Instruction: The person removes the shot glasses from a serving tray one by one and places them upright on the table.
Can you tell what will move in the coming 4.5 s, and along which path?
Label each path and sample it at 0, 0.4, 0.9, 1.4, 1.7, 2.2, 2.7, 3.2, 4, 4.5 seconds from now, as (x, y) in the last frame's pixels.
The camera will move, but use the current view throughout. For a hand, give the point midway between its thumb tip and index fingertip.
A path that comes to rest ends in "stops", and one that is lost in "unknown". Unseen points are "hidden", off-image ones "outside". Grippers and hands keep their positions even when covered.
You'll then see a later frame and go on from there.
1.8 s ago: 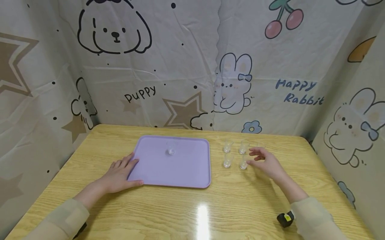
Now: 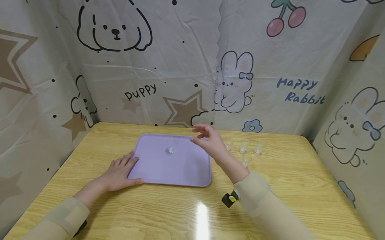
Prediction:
clear shot glass: (170, 147) (170, 147) (170, 147) (170, 146) (171, 145) (173, 145) (182, 142) (200, 133) (239, 130) hidden
right hand: (192, 132) (180, 137) (174, 141) (171, 142) (170, 143) (172, 143) (179, 139) (196, 129) (234, 126) unknown

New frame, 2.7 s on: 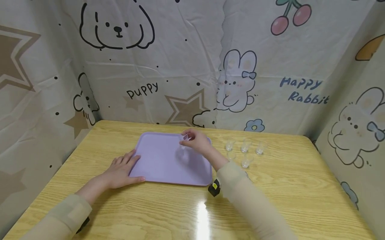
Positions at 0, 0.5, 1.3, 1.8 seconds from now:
clear shot glass: (184, 141) (202, 132) (241, 130) hidden
right hand: (181, 138) (198, 128) (237, 126) unknown

